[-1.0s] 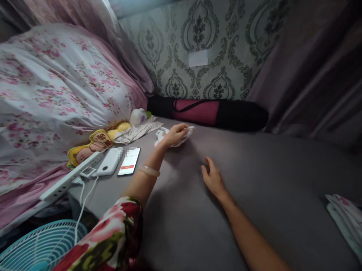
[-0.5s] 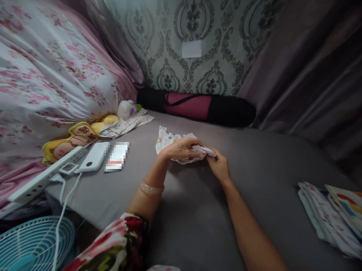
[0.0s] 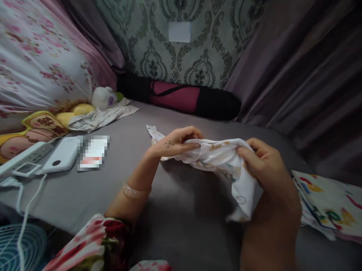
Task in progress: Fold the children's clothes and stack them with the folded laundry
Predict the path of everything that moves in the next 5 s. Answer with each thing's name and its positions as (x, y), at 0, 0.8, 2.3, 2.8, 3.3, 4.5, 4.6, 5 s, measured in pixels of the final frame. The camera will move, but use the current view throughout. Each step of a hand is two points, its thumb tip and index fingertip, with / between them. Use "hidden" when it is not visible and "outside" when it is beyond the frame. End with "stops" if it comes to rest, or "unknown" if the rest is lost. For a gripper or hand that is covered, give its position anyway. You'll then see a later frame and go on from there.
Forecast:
white lion-print child's long-sleeve shirt: (215, 160) (201, 169) (206, 164) (204, 159) (200, 148) (208, 143) (207, 133) (212, 146)
left hand: (198, 146)/(201, 141) (203, 152)/(204, 154) (188, 147)/(186, 148) (187, 131)/(183, 132) (176, 96)/(171, 99) unknown
right hand: (234, 149)/(238, 154) (207, 157)/(204, 149) (223, 151)/(220, 151) (226, 153)/(227, 154) (264, 130)/(263, 127) (285, 112)/(273, 117) (264, 100)/(267, 108) (259, 121)/(265, 121)

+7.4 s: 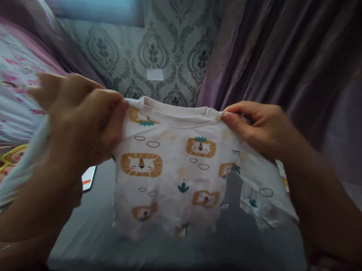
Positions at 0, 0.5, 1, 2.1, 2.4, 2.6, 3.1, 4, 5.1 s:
white lion-print child's long-sleeve shirt: (175, 169) (175, 196) (175, 179) (174, 170) (176, 167) stops
right hand: (223, 119)/(219, 120) (193, 158)/(193, 160) (191, 152)/(192, 153) (184, 144)/(185, 144) (202, 143)/(202, 146) (211, 156)/(217, 164) (213, 165)/(212, 162) (200, 152)/(200, 149) (220, 154)/(223, 153)

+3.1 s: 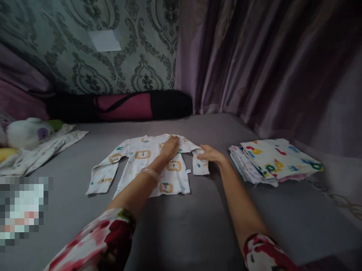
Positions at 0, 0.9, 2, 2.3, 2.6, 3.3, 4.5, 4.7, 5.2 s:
left hand: (178, 143)/(180, 139) (180, 147)/(180, 140) (180, 149)/(179, 142) (141, 154)/(142, 148) (108, 160)/(105, 156) (86, 162)/(89, 159) (71, 152)/(69, 151) (71, 155)/(70, 154) (101, 146)/(102, 144)
right hand: (200, 156)/(198, 153) (184, 143)/(184, 138) (207, 141)/(211, 138) (203, 140)/(207, 137) (164, 148)/(169, 139) (166, 149)/(170, 141) (132, 140)/(132, 139) (134, 137)/(133, 138) (135, 148)/(140, 139)

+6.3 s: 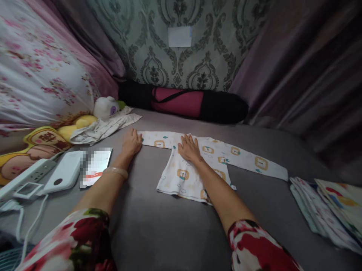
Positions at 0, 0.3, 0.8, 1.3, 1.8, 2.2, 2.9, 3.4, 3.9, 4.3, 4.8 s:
left hand: (141, 135)/(137, 130) (146, 146)/(142, 147) (166, 181)/(157, 185) (162, 179)/(158, 173) (165, 178)/(165, 176) (191, 169)/(192, 159) (183, 175)/(185, 166) (219, 165)/(224, 159) (221, 168)/(225, 160) (230, 176)/(228, 164) (254, 212)/(242, 186)
right hand: (179, 144)/(181, 137) (211, 144)/(206, 143) (227, 196)/(237, 211) (234, 201)/(234, 198) (232, 196)/(227, 198) (192, 176)/(193, 163) (216, 198)/(212, 181) (237, 167)/(231, 163) (238, 161)/(233, 161) (243, 165)/(235, 154) (244, 165)/(236, 155)

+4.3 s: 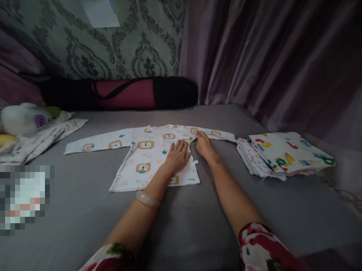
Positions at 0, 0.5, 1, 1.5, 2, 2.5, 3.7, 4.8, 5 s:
left hand: (190, 154)/(188, 144) (211, 176)/(201, 158) (180, 162)/(179, 169) (129, 143)/(123, 146) (125, 140)/(126, 141) (124, 139)/(125, 139) (149, 149)/(149, 146) (164, 164)/(165, 152) (165, 172)/(164, 159)
right hand: (200, 141)/(194, 133) (200, 141)/(194, 134) (179, 150)/(179, 140) (166, 149)/(164, 144) (129, 154)/(133, 143) (124, 170)/(127, 154) (165, 154)/(167, 144) (168, 162)/(164, 151) (167, 170)/(164, 157)

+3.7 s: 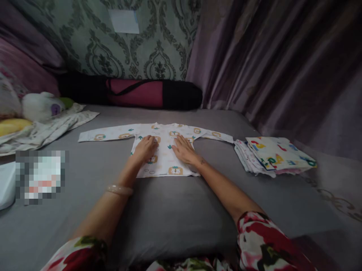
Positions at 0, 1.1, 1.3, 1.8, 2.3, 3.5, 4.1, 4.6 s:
left hand: (156, 144)/(156, 141) (169, 158)/(171, 148) (171, 165)/(169, 154) (164, 178)/(173, 171) (168, 176)/(172, 170) (200, 139)/(192, 128) (198, 134)/(191, 123) (151, 120)/(159, 125)
right hand: (171, 149)/(173, 140) (174, 156)/(170, 147) (172, 163)/(170, 152) (193, 178)/(186, 179) (225, 139)/(227, 137) unknown

